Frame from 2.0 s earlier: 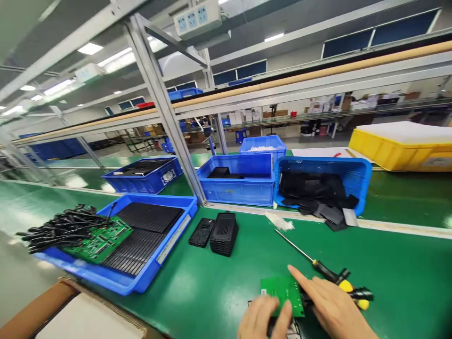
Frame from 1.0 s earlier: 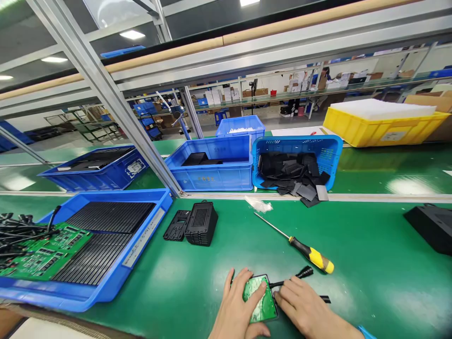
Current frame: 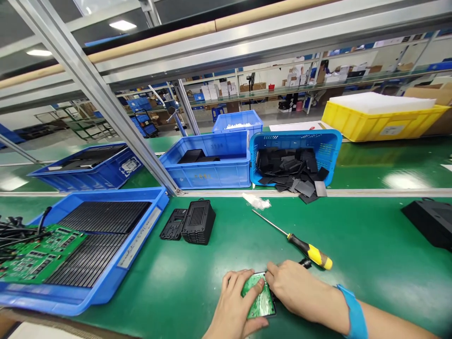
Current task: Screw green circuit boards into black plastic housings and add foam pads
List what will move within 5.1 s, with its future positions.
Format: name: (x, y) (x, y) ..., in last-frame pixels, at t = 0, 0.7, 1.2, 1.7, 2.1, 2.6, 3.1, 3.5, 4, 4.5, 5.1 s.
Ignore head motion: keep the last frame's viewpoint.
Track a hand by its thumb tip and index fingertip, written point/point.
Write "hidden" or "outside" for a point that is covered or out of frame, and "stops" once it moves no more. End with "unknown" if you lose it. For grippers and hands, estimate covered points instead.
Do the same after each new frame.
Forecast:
yellow and black screwdriver: (297, 241) (297, 241) (297, 241) (297, 241) (297, 241) (293, 238) (270, 254) (261, 269) (255, 282) (290, 290) (283, 230)
green circuit board with cables: (256, 296) (256, 295) (254, 294) (256, 297) (254, 295) (245, 296) (245, 296) (245, 296) (245, 296) (254, 295) (255, 295)
left hand: (268, 328)/(263, 282) (269, 327)/(263, 282) (265, 315)/(266, 290) outside/(265, 290) (272, 329)/(267, 292) (270, 320)/(269, 292) (271, 318)/(269, 295) (271, 315)/(271, 299) (279, 319)/(276, 293) outside/(260, 265) (266, 296)/(268, 276)
right hand: (278, 282)/(276, 289) (284, 293)/(272, 283) (282, 304)/(273, 302) (282, 299)/(274, 303) (282, 285)/(274, 287) (286, 241)/(292, 239) (255, 262)/(260, 269) (229, 273)/(234, 279) (233, 298)/(236, 308) (262, 306)/(266, 318) (283, 232)/(280, 233)

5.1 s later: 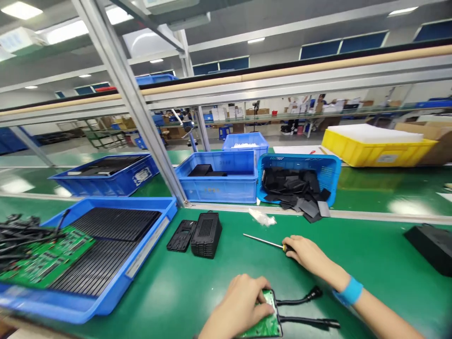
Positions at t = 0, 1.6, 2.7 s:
black plastic housing cover: hidden (258, 326) (220, 311)
black foam pad: hidden (258, 317) (221, 311)
left hand: (274, 317)/(276, 296) (241, 287)/(239, 272) (212, 286)/(215, 284)
right hand: (290, 250)/(286, 251) (264, 299)/(257, 295) (277, 332)/(260, 287)

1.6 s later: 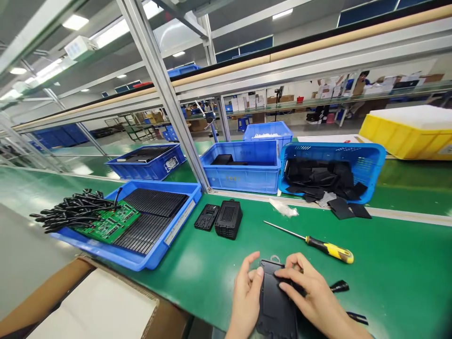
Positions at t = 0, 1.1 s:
black plastic housing cover: (277, 301) (241, 283)
black foam pad: (277, 294) (242, 283)
left hand: (261, 266)/(259, 254) (234, 261)/(236, 261)
right hand: (284, 280)/(276, 276) (294, 312)/(278, 270)

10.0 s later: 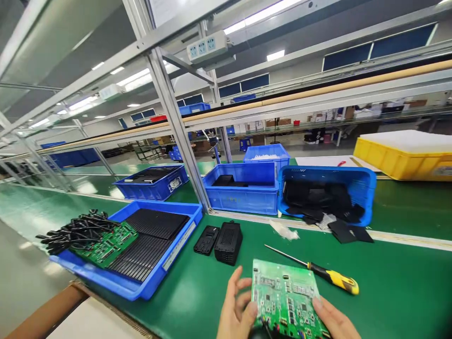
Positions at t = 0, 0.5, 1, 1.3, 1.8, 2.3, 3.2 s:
green circuit board with cables: (300, 302) (287, 297) (287, 298) (283, 292) (284, 290) (280, 284) (270, 275)
green circuit board with cables: (268, 296) (259, 305) (261, 306) (259, 300) (259, 297) (259, 293) (247, 281)

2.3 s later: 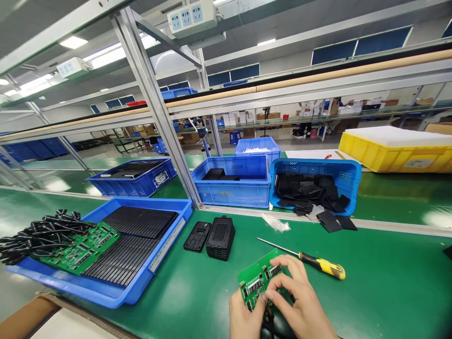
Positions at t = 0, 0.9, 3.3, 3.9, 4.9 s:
green circuit board with cables: (273, 277) (263, 268) (280, 296) (270, 313) (266, 314)
green circuit board with cables: (253, 287) (241, 277) (178, 267) stops
left hand: (267, 288)/(266, 285) (250, 274)/(248, 271) outside/(293, 314) outside/(279, 307) outside/(278, 311)
right hand: (269, 287)/(271, 295) (273, 224)/(276, 231) (312, 309)/(294, 265) (296, 306)/(291, 313) (294, 306)/(294, 319)

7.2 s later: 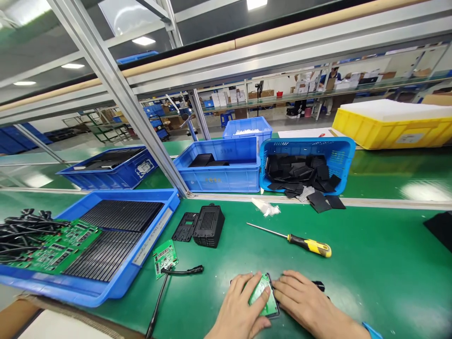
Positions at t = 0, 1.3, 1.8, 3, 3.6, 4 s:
yellow and black screwdriver: (295, 239) (295, 239) (288, 242) (239, 299) (282, 274) (286, 238)
green circuit board with cables: (260, 296) (252, 294) (249, 293) (249, 293) (259, 298) (251, 297)
left hand: (272, 323)/(268, 290) (266, 309)/(268, 291) (271, 306)/(271, 297) (280, 301)/(280, 285) outside/(263, 265) (240, 242)/(236, 230)
right hand: (285, 301)/(269, 295) (263, 327)/(267, 294) (283, 244)/(290, 246) (227, 306)/(232, 317) (270, 276)/(269, 276) (282, 242)/(277, 239)

